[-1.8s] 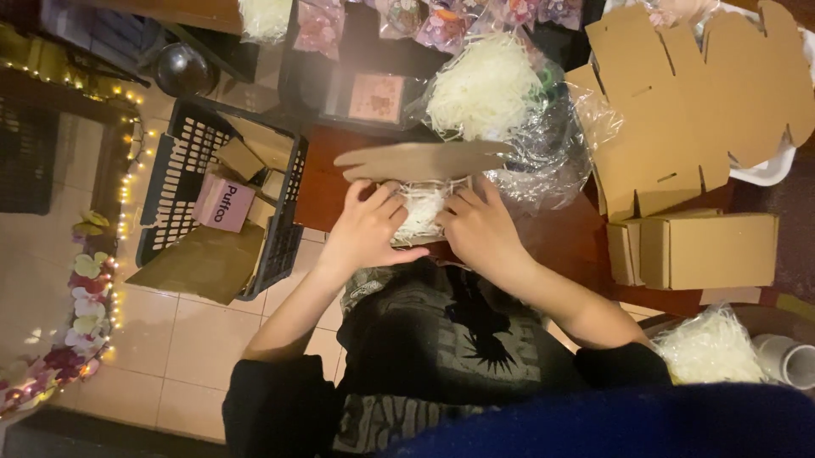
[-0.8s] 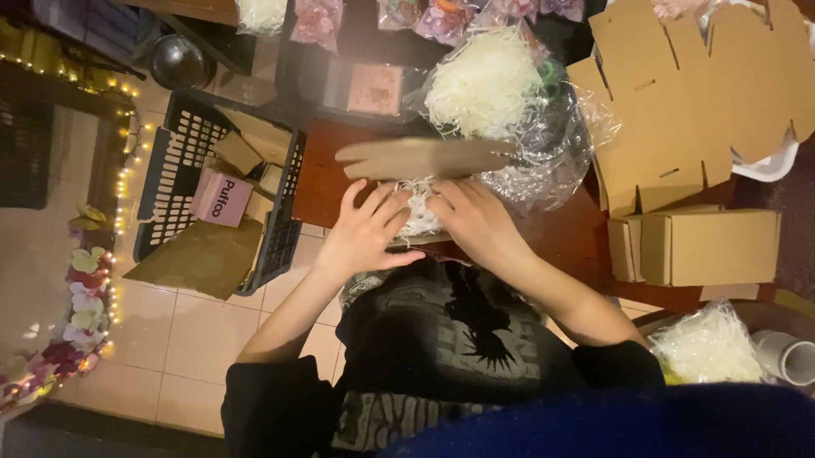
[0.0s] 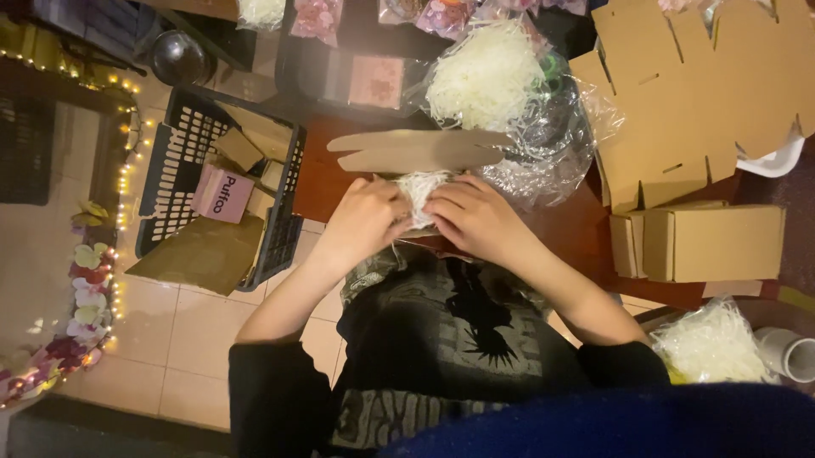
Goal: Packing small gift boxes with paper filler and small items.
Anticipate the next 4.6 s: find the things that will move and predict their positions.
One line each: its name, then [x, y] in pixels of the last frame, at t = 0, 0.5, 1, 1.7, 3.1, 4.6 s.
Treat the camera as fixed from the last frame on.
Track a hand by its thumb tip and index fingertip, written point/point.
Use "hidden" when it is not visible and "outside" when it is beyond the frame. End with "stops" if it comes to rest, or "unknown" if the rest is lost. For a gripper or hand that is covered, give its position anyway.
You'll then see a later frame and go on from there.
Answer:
small cardboard mailer box: [419, 191] [426, 187] [427, 190] [436, 179] [432, 190] [427, 184]
left hand: [413, 225]/[411, 210] [405, 201]/[403, 180] [398, 203]/[404, 195] [389, 214]/[387, 204] [425, 238]/[416, 203] [400, 212]/[405, 201]
right hand: [434, 221]/[430, 209] [410, 249]/[398, 220] [417, 228]/[422, 222] [429, 199]/[433, 192] [451, 226]/[442, 215] [420, 233]/[417, 217]

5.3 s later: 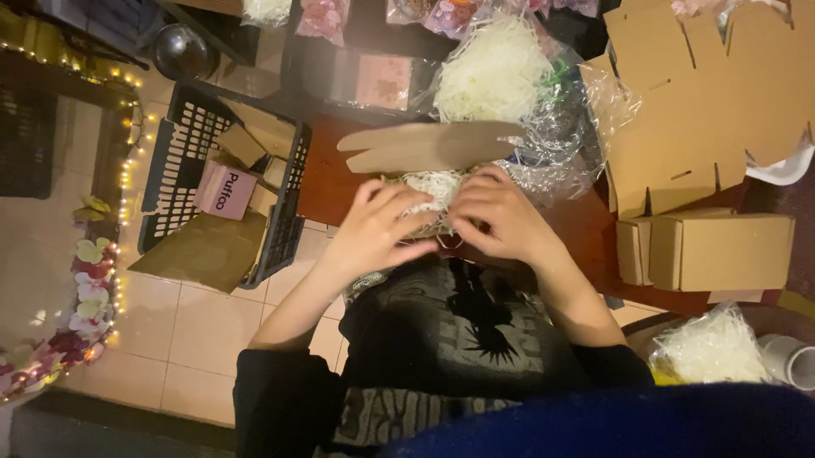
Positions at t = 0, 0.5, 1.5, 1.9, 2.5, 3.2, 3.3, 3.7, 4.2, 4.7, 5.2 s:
pale pink packet with pink charm: [323, 18] [323, 18] [323, 18] [323, 18] [328, 34] [439, 171] [441, 173] [433, 191] [435, 173] stops
left hand: [433, 239]/[430, 211] [422, 198]/[409, 197] [347, 175]/[351, 178] [336, 48]/outside [310, 31]/[306, 24] [403, 171]/[417, 160] [414, 172]/[419, 145] [412, 179]/[419, 169] [381, 233]/[377, 221] [392, 230]/[378, 217] [412, 201]/[408, 193]
right hand: [455, 220]/[457, 219] [446, 205]/[442, 204] [438, 208]/[442, 202] [438, 200]/[440, 196] [439, 199]/[441, 194] [448, 192]/[442, 170] [450, 188]/[444, 173] [454, 194]/[445, 185] [453, 180]/[447, 164] stops

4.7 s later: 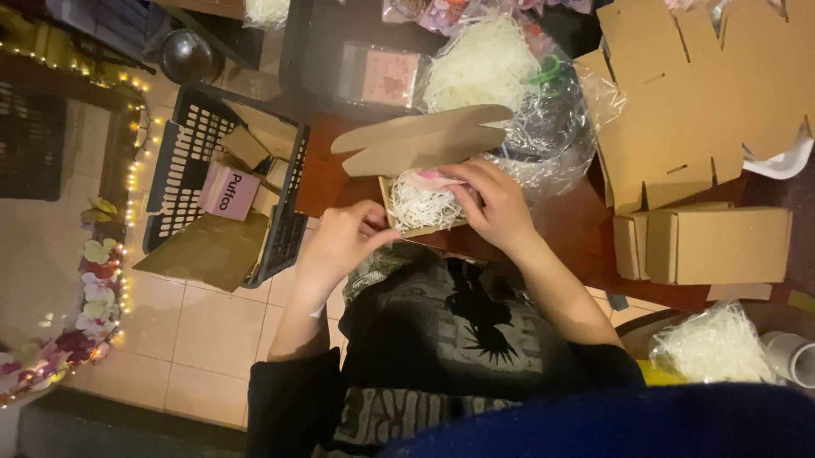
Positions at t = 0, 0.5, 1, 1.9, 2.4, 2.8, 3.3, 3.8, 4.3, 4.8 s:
small cardboard mailer box: [428, 184] [430, 186] [425, 189] [472, 185] [477, 180] [476, 183] stops
bunch of white shredded paper filler: [424, 202] [432, 208] [438, 215] [438, 215] [438, 215] [438, 215] hidden hidden hidden hidden
pale pink packet with pink charm: [437, 179] [435, 175] [410, 195] [445, 194] [456, 193] stops
clear packet of small trinkets: [402, 9] [402, 9] [402, 9] [402, 9] outside [390, 57] [493, 201] [483, 197] stops
left hand: [396, 233]/[383, 220] [416, 205]/[413, 197] [398, 219]/[405, 209] [406, 184]/[409, 173] [393, 17]/outside [364, 70]/[364, 53] [471, 223]/[479, 201] [450, 208]/[458, 195] [476, 238]/[466, 212] [468, 226]/[467, 218]
right hand: [453, 187]/[447, 167] [456, 185]/[451, 166] [442, 201]/[420, 187] [469, 209]/[452, 208] [502, 216]/[484, 202] [492, 201]/[485, 173] [507, 215]/[506, 187] [489, 221]/[495, 201] [493, 221]/[495, 210] [500, 214]/[492, 200]

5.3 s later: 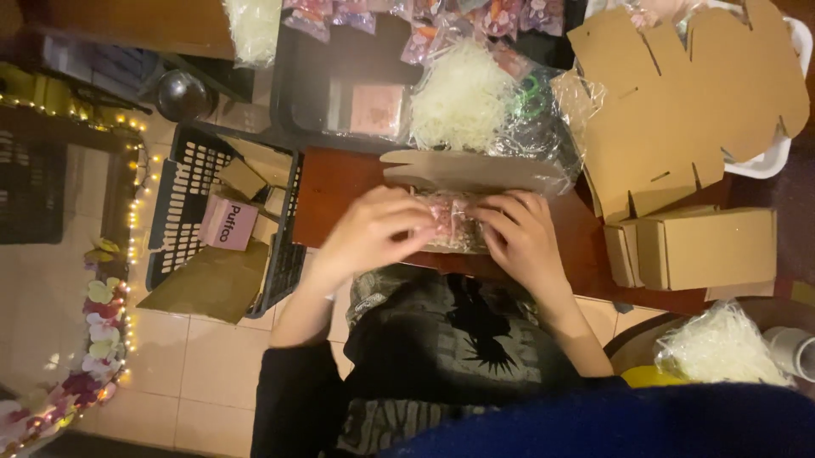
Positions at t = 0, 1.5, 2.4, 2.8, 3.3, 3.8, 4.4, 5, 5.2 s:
lilac packet with orange charm: [423, 42] [388, 200] [432, 214] [434, 215] [448, 210] [436, 212] [432, 217] [438, 219] [439, 217]
pink packet with orange charm: [308, 19] [308, 19] [308, 19] [308, 19] [308, 19] [308, 19] [308, 19] [329, 4] [333, 2]
left hand: [436, 236]/[436, 228] [390, 204]/[386, 184] [408, 239]/[432, 210] [421, 232]/[423, 210] [440, 220]/[435, 199] [417, 226]/[421, 217] [426, 230]/[427, 221] [333, 20]/outside [330, 28]/outside
right hand: [486, 221]/[475, 209] [470, 212]/[469, 193] [455, 224]/[445, 220] [463, 214]/[460, 205] [456, 219]/[467, 208] [459, 223]/[453, 215] [449, 223]/[441, 209] [477, 206]/[467, 200] [475, 204]/[465, 198]

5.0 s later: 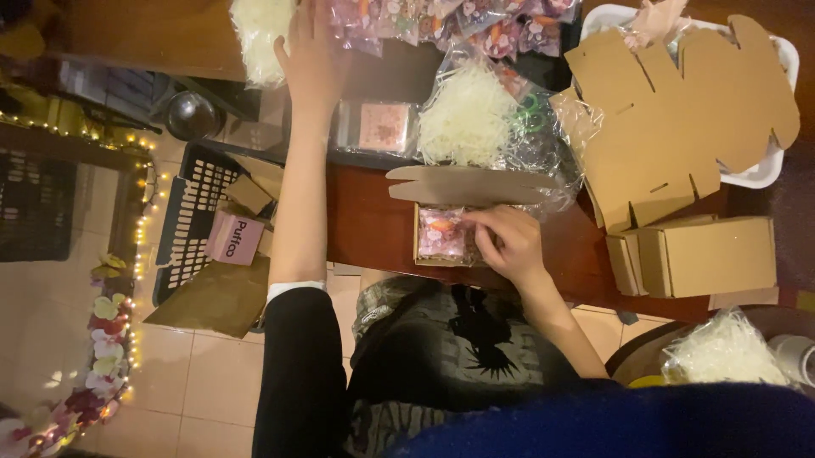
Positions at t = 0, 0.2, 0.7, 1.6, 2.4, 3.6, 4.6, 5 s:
pink packet with orange charm: [341, 34] [344, 31] [356, 159] [482, 227] [477, 232] [477, 232] hidden hidden
left hand: [344, 47]/[320, 1] [340, 53]/[327, 22] [346, 156]/[342, 138] [459, 237]/[471, 224] [423, 237]/[420, 228] [441, 254]/[407, 205] [454, 226]/[435, 178] [445, 247]/[418, 203]
right hand: [479, 221]/[470, 215] [477, 219]/[467, 213] [473, 225]/[465, 212] [510, 227]/[508, 217] [539, 208]/[559, 197] [488, 247]/[502, 234] [485, 253]/[499, 206] [487, 251]/[509, 205]

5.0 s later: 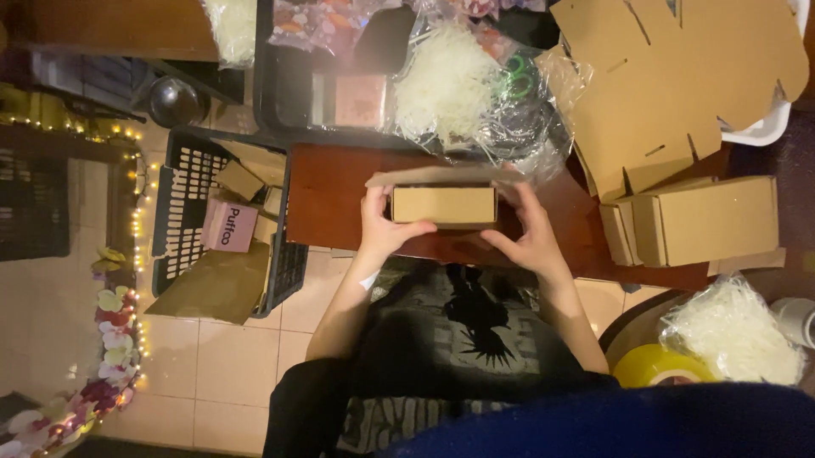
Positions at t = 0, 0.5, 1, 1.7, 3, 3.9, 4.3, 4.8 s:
small cardboard mailer box: [443, 201] [444, 198] [452, 202] [453, 201] [453, 211] [461, 222] [461, 225] [467, 234]
left hand: [436, 229]/[406, 185] [438, 222]/[390, 156] [446, 227]/[402, 165] [445, 223]/[403, 164] [440, 233]/[409, 194] [436, 245]/[426, 213] [418, 216]/[435, 191] [438, 237]/[430, 199]
right hand: [479, 231]/[499, 181] [476, 227]/[498, 180] [500, 203]/[510, 174] [489, 224]/[514, 166] [483, 259]/[494, 221] [475, 249]/[480, 229] [505, 225]/[493, 195] [506, 232]/[495, 194]

